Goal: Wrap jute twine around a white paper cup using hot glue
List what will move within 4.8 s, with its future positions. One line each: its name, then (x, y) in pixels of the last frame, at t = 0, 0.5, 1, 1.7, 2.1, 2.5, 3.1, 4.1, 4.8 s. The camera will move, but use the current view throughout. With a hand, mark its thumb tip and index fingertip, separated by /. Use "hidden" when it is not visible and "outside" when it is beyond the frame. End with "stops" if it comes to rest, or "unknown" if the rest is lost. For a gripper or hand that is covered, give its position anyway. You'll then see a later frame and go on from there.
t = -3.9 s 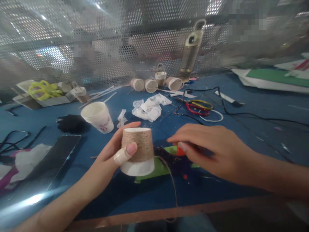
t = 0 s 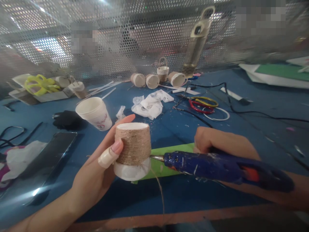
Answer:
twine-wrapped white paper cup: (132, 151) (134, 151) (133, 151) (133, 150) (139, 156) (146, 166) (138, 157) (145, 159) (148, 157)
blue hot glue gun: (225, 169) hidden hidden (212, 163) (199, 164) (197, 163) (189, 162) (179, 159) (179, 159)
long strand of jute twine: (160, 187) (162, 187) (159, 188) (160, 185) (165, 188) (164, 196) (159, 190) (173, 182) (181, 163)
left hand: (125, 131)/(131, 118) (125, 130)/(132, 120) (122, 127)/(132, 119) (127, 127)/(135, 119) (137, 136)/(141, 125) (154, 153)/(151, 134) (137, 132)/(140, 125) (140, 149)/(143, 127) (142, 146)/(144, 128)

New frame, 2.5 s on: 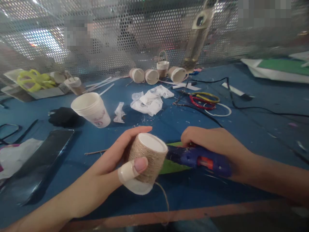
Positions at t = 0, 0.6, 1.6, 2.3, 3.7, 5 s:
twine-wrapped white paper cup: (146, 164) (137, 155) (145, 156) (148, 155) (161, 174) (152, 165)
blue hot glue gun: (199, 160) (190, 159) (180, 154) stops
long strand of jute twine: (165, 195) (160, 189) (175, 180) (183, 160) (197, 191) (198, 187)
left hand: (155, 150)/(151, 131) (136, 129)/(140, 121) (139, 146)/(143, 123) (142, 143)/(144, 124) (152, 179)/(157, 134) (150, 165)/(152, 129)
right hand: (190, 156)/(189, 153) (190, 155)/(183, 152) (205, 223)/(203, 206) (179, 157)/(185, 166) (183, 159)/(182, 169) (188, 167)/(185, 171)

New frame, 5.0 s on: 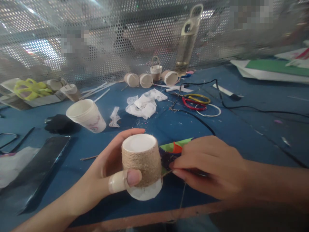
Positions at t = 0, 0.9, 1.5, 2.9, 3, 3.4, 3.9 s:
twine-wrapped white paper cup: (142, 167) (143, 167) (149, 175) (148, 175) stops
left hand: (138, 167)/(143, 133) (144, 177)/(147, 138) (146, 193)/(153, 144) (153, 194)/(154, 147) (156, 190)/(153, 147) (158, 189)/(154, 147) (150, 200)/(154, 148)
right hand: (176, 167)/(174, 171) (171, 163)/(168, 167) (171, 164)/(173, 170) (173, 164)/(174, 170) (174, 165)/(174, 171) (174, 166)/(176, 172) (175, 167)/(178, 174)

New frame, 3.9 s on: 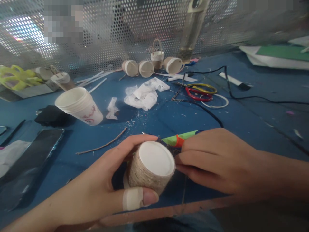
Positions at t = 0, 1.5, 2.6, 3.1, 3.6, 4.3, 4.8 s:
twine-wrapped white paper cup: (151, 173) (144, 165) (142, 160) (145, 166) (148, 169) stops
long strand of jute twine: (186, 184) (173, 166) (173, 163) (173, 165) (198, 185) (197, 186) (195, 187)
left hand: (151, 198)/(155, 141) (154, 177)/(148, 133) (147, 162)/(144, 126) (142, 181)/(145, 128) (142, 187)/(149, 131) (149, 190)/(155, 137) (147, 196)/(152, 135)
right hand: (181, 163)/(181, 168) (178, 159)/(178, 165) (181, 155)/(177, 162) (183, 157)/(178, 161) (181, 159)/(174, 162) (181, 161)/(180, 166) (178, 161)/(178, 164)

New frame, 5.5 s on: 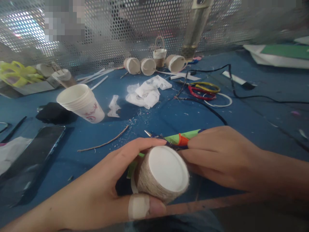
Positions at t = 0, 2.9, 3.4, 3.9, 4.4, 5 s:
twine-wrapped white paper cup: (161, 175) (162, 176) (164, 178) (164, 179) stops
left hand: (161, 209)/(163, 145) (159, 213)/(170, 146) (169, 219)/(178, 148) (173, 222)/(179, 151) (175, 219)/(176, 151) (170, 219)/(175, 152)
right hand: (182, 157)/(184, 165) (188, 153)/(189, 169) (183, 153)/(184, 167) (182, 156)/(185, 166) (187, 174)/(184, 169) (181, 158)/(184, 166)

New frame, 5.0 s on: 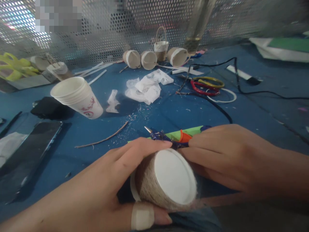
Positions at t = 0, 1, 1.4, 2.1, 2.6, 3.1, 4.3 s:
left hand: (171, 219)/(178, 149) (164, 227)/(176, 150) (167, 224)/(174, 150) outside/(183, 149) (166, 224)/(181, 147) (165, 226)/(181, 151) (170, 211)/(171, 146)
right hand: (183, 155)/(185, 164) (191, 195)/(187, 168) (186, 161)/(185, 167) (186, 161)/(186, 167) (186, 155)/(188, 167) (186, 155)/(188, 168) (191, 149)/(190, 166)

